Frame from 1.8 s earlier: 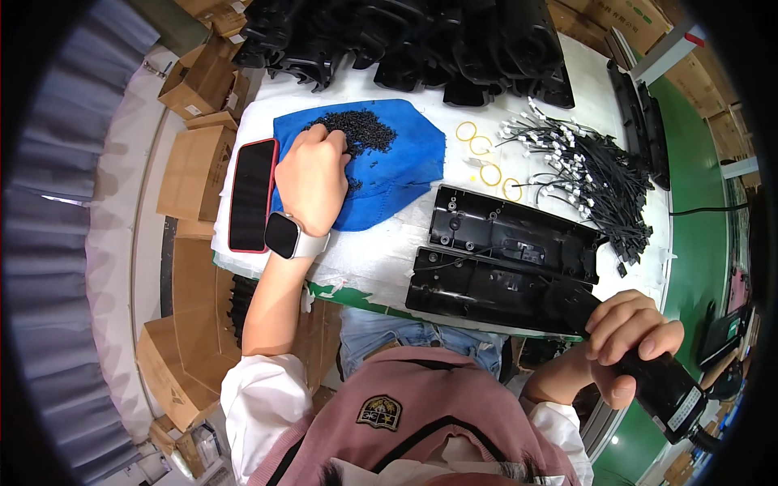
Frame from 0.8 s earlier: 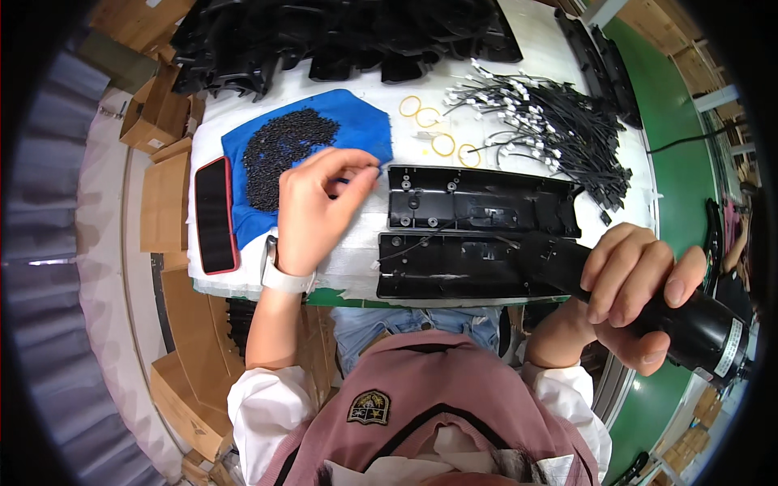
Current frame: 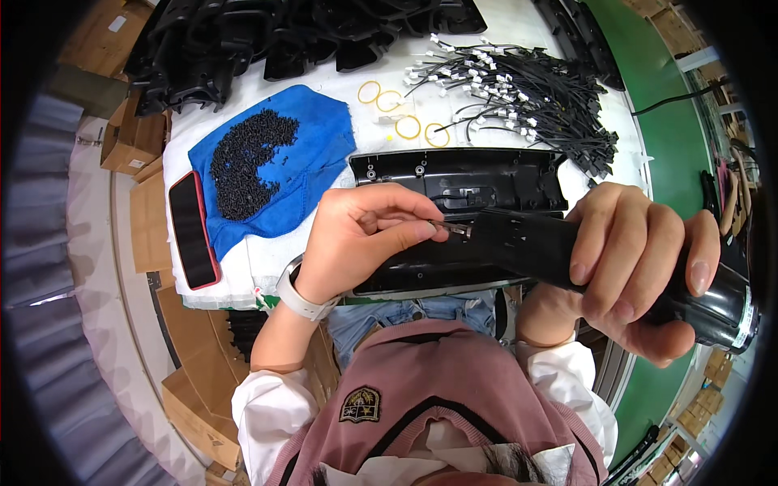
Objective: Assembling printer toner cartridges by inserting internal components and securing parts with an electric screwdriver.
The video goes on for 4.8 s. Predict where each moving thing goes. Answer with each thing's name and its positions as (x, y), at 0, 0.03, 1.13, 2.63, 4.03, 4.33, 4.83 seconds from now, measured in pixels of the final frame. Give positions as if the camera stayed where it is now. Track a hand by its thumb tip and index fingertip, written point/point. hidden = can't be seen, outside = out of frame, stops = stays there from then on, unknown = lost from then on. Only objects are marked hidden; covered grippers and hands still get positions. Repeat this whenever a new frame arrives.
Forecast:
black electric screwdriver: (602, 267) (601, 268) (633, 266) (624, 275) (656, 315) (657, 314) (648, 327)
black cable with white connector: hidden hidden hidden hidden (526, 55) (543, 32) (527, 82)
left hand: (424, 230)/(434, 213) (423, 231)/(434, 214) (411, 205)/(418, 197) (446, 249)/(460, 237) (527, 54)/(514, 45) (559, 15)/(548, 5) (634, 18)/(657, 6)
right hand: (666, 364)/(699, 283) (665, 364)/(697, 282) (614, 327)/(647, 250) (684, 332)/(689, 275) (663, 339)/(671, 309) (676, 341)/(679, 314) (676, 364)/(684, 330)

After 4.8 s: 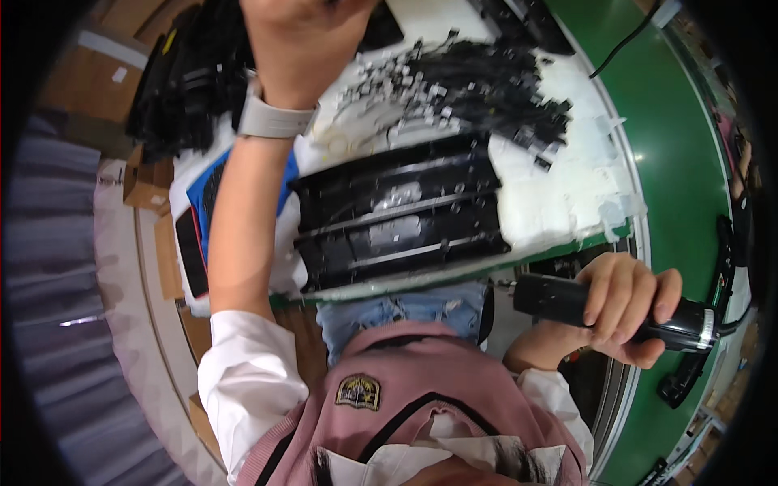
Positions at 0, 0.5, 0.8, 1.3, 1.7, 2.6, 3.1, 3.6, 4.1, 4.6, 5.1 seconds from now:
black electric screwdriver: (610, 310) (578, 325) (597, 321) (580, 250) (505, 230) (444, 197) (443, 197) (453, 198) (485, 190) (485, 179) (480, 189)
black cable with white connector: (404, 70) (299, 210) (293, 220) (426, 268) (448, 253) (439, 261) (434, 256) (419, 244) stops
left hand: outside (316, 182)/(324, 161) (296, 175)/(300, 145) (382, 241)/(379, 236) (382, 240)/(381, 237) (400, 245)/(393, 228) (398, 241)/(398, 226) (395, 235)/(391, 227) (377, 222)/(386, 218) (382, 228)/(387, 229) (384, 235)/(378, 230)
right hand: (655, 355)/(664, 310) (616, 402)/(641, 350) (633, 396)/(665, 337) (636, 323)/(666, 225) (553, 325)/(569, 204) (513, 214)/(481, 134) (509, 213)/(474, 135) (532, 211)/(496, 135) (604, 184)/(559, 121) (593, 151)/(537, 95) (592, 174)/(533, 107)

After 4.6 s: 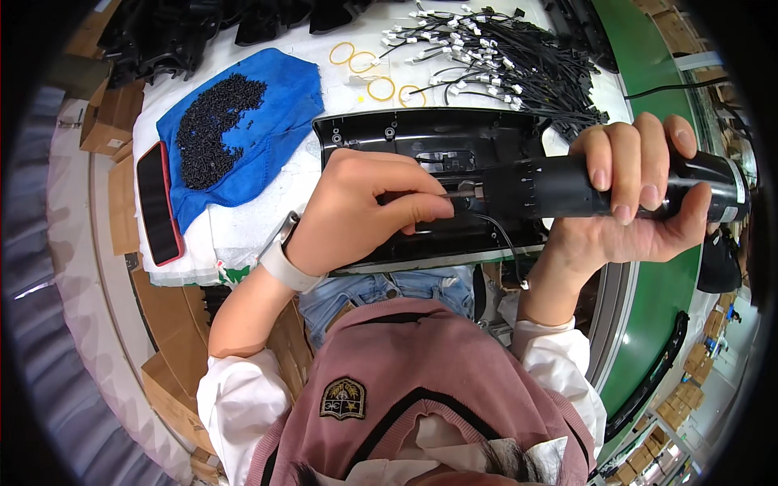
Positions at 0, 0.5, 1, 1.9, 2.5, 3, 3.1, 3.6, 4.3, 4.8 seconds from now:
black electric screwdriver: (610, 188) (611, 199) (615, 204) (626, 231) (598, 219) (569, 181) (573, 178) (580, 143) (613, 316) (614, 274)
black cable with white connector: (501, 231) (501, 231) (501, 231) (485, 225) (489, 215) hidden hidden hidden hidden hidden
left hand: (434, 201)/(438, 202) (437, 210)/(428, 203) (442, 224)/(434, 197) (434, 198)/(433, 192) (429, 212)/(423, 204) (432, 211)/(414, 217) (433, 213)/(416, 217) (431, 214)/(420, 214) (261, 97)/(251, 91) (256, 91)/(238, 100)
right hand: (710, 213)/(690, 151) (710, 232)/(692, 163) (713, 229)/(695, 168) (722, 273)/(719, 209) (665, 296)/(674, 184) (582, 200)/(568, 97) (574, 187)/(564, 94) (463, 160)/(502, 110) (585, 372)/(628, 291) (532, 301)/(551, 243)

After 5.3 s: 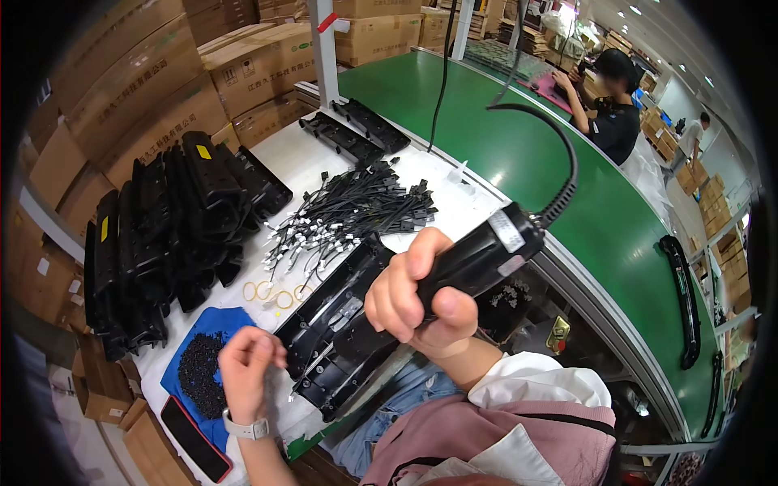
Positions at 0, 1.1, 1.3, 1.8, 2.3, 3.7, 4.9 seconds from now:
black electric screwdriver: (444, 279) (421, 308) (397, 292) (364, 287) (351, 262) (461, 192) hidden
black plastic cartridge shell: (331, 300) (331, 300) (331, 300) (331, 300) (331, 300) (343, 282) outside
black plastic cartridge shell: (346, 364) (346, 364) (346, 364) (346, 364) (346, 364) (354, 302) outside
left hand: (267, 337)/(270, 342) (328, 359)/(327, 353) (339, 354)/(322, 337) (337, 353)/(325, 340) (337, 352)/(325, 339) (330, 344)/(304, 323) outside
right hand: (449, 302)/(414, 269) (487, 291)/(439, 252) (419, 282)/(377, 251) (330, 310)/(318, 268) (302, 313)/(306, 288) (465, 189)/(476, 164) (256, 414)/(246, 408)

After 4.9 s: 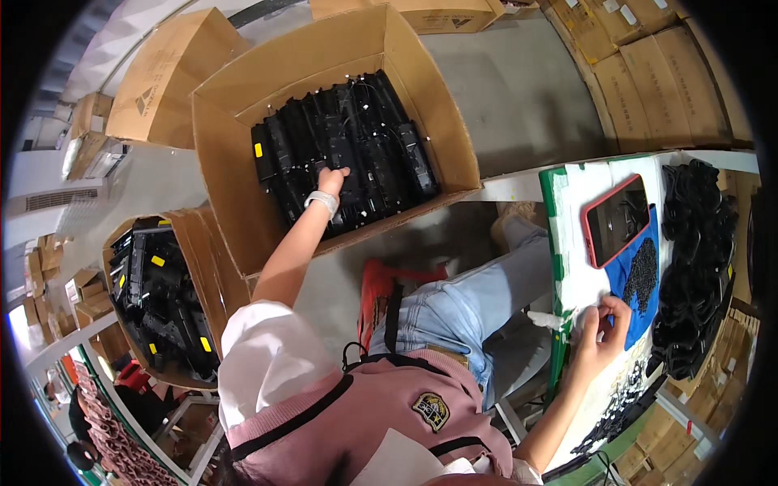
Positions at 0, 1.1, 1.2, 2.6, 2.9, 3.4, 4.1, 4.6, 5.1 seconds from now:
black electric screwdriver: hidden (570, 473) (570, 473) (570, 473) (570, 473) (566, 466) outside outside outside
black plastic cartridge shell: (649, 425) (649, 425) (649, 425) (628, 406) (578, 406) (574, 412) stops
black plastic cartridge shell: (637, 434) (637, 434) (637, 434) (645, 400) (601, 388) stops
left hand: (349, 167)/(345, 166) (420, 141)/(422, 140) (424, 135)/(427, 133) (643, 268)/(649, 267) (643, 293)/(646, 287) (632, 275)/(637, 272) (643, 278)/(643, 273) (619, 385)/(623, 381) (584, 436)/(587, 438)
right hand: (595, 309)/(603, 302) (590, 333)/(603, 328) (599, 340)/(613, 335) (623, 439)/(625, 438) (584, 420)/(594, 416) (571, 462)/(571, 470) outside/(593, 485) outside outside

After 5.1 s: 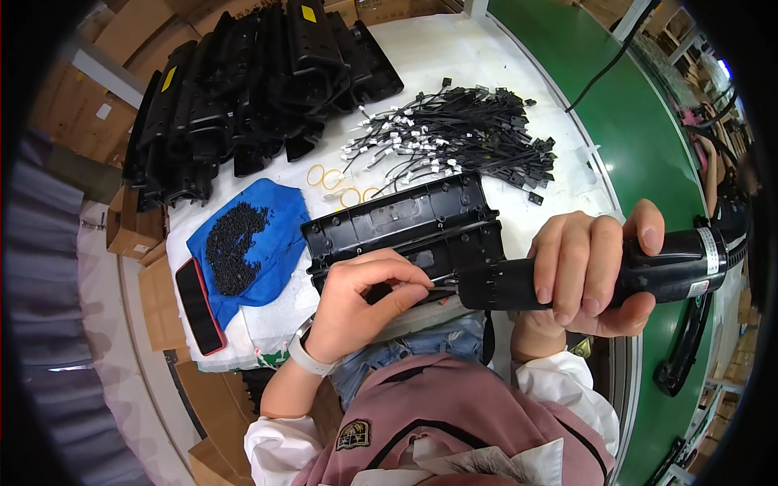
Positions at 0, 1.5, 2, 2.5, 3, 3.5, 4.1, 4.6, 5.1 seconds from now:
black electric screwdriver: (593, 275) (627, 282) (617, 287) (610, 293) (601, 299) (597, 305) (579, 300) (598, 301) (599, 291)
black cable with white connector: hidden (480, 59) (402, 54) (363, 143) (354, 116) (373, 248) (305, 269) (392, 232) hidden
left hand: (419, 292)/(426, 281) (482, 55)/(480, 57) (409, 20)/(412, 21) (378, 89)/(387, 75) (357, 70)/(362, 49) (377, 238)/(396, 226) (393, 261)/(389, 248) (381, 236)/(396, 229) (379, 214)/(394, 210)
right hand: (654, 322)/(661, 228) (652, 293)/(647, 253) (650, 300)/(646, 255) (654, 309)/(651, 256) (642, 320)/(639, 262) (641, 339)/(645, 268) (621, 344)/(617, 263) (635, 339)/(632, 270) (645, 327)/(641, 253)

